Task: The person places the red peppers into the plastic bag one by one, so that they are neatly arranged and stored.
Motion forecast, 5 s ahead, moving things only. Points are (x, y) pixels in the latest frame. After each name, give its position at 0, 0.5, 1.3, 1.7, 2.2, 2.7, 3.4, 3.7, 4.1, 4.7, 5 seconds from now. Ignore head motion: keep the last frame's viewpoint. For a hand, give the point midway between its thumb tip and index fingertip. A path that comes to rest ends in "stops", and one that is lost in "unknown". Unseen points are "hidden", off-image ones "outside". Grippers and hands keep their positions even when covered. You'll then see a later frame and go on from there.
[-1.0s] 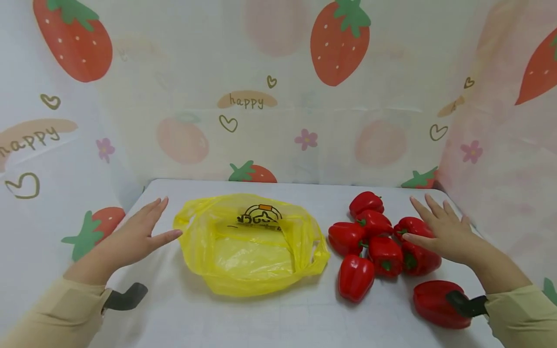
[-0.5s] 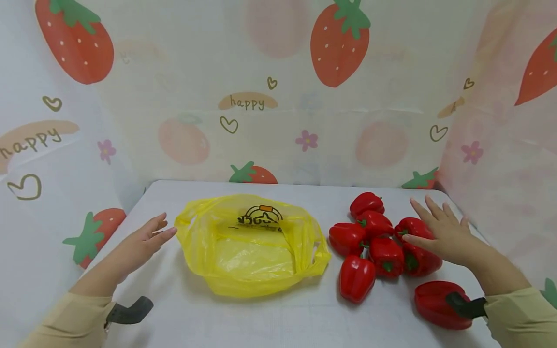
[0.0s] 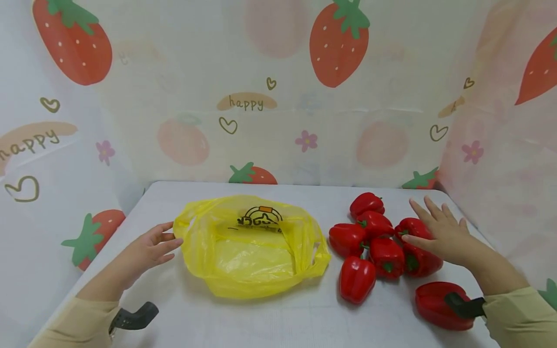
left hand: (186, 228) (192, 237) (194, 236) (196, 234) stops

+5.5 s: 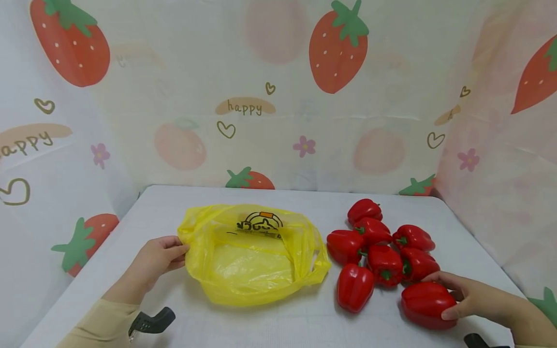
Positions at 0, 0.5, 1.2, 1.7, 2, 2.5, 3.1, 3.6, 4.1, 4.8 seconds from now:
red bell pepper: (429, 305) (429, 304) (428, 299) (432, 282) (428, 269) (414, 253) (391, 239) (364, 228) (338, 222) (298, 223)
right hand: (418, 287) (421, 290) (419, 285) (423, 272) (419, 260) (407, 244) (387, 232) (360, 224) (336, 218) (298, 219)

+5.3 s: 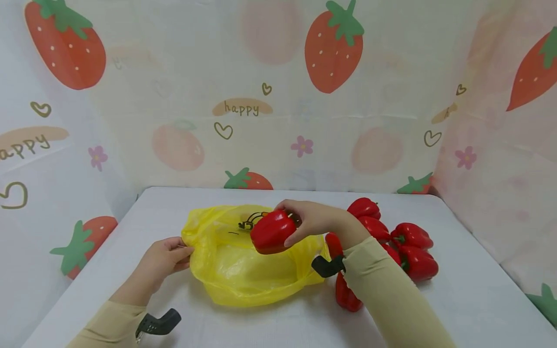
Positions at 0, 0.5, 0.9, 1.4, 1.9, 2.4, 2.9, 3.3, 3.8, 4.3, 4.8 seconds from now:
red bell pepper: (275, 232) (263, 239) (250, 244) (239, 257) (236, 264) stops
right hand: (276, 226) (264, 233) (253, 237) (242, 247) (239, 255) (239, 254) (242, 247) (247, 241) (257, 233) (272, 227) (290, 226)

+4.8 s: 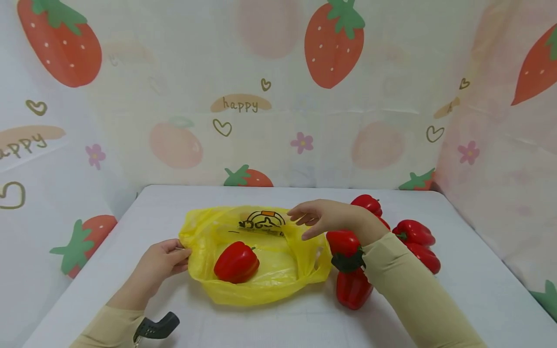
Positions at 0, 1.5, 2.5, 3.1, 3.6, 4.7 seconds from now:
red bell pepper: (353, 287) (354, 281) (342, 286) (341, 287) (342, 286) (329, 257)
right hand: (290, 224) (346, 261) (342, 271) (339, 276) (340, 277) (329, 250)

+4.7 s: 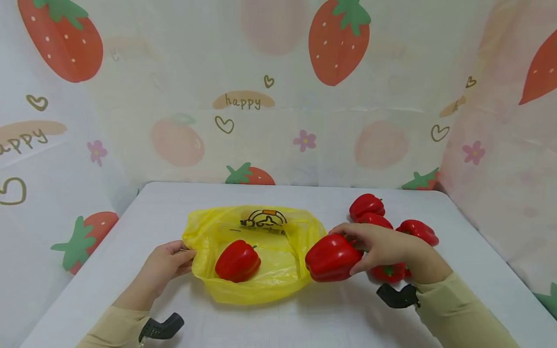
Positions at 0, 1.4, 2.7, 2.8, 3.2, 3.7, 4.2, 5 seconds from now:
red bell pepper: (332, 258) (280, 242) (260, 263) (259, 263) (254, 266) stops
right hand: (331, 250) (282, 235) (262, 253) (262, 253) (258, 254) (259, 253) (259, 255) (275, 243)

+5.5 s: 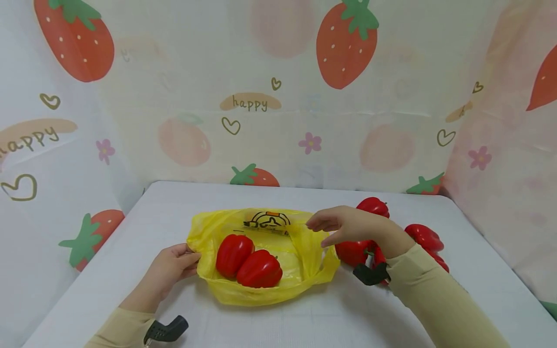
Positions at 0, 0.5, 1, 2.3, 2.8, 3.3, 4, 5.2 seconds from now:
right hand: (308, 233) (333, 229) (348, 235) (349, 233) (346, 236) (342, 240) (339, 241) (345, 243)

